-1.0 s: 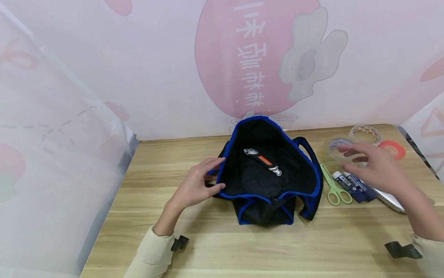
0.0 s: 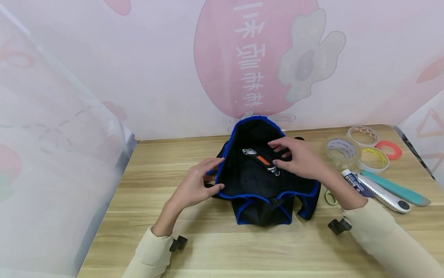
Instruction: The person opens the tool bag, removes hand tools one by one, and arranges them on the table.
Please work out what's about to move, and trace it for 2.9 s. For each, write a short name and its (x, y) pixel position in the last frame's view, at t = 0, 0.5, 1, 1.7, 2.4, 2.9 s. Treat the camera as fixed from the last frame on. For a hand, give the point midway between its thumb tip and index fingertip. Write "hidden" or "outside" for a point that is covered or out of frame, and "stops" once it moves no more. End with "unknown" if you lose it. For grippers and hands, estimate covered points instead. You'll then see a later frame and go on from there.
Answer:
black and orange utility knife: (262, 161) (262, 161) (262, 161) (263, 163) (269, 157) (293, 151)
right hand: (263, 153) (251, 154) (245, 153) (249, 161) (256, 156) (278, 150)

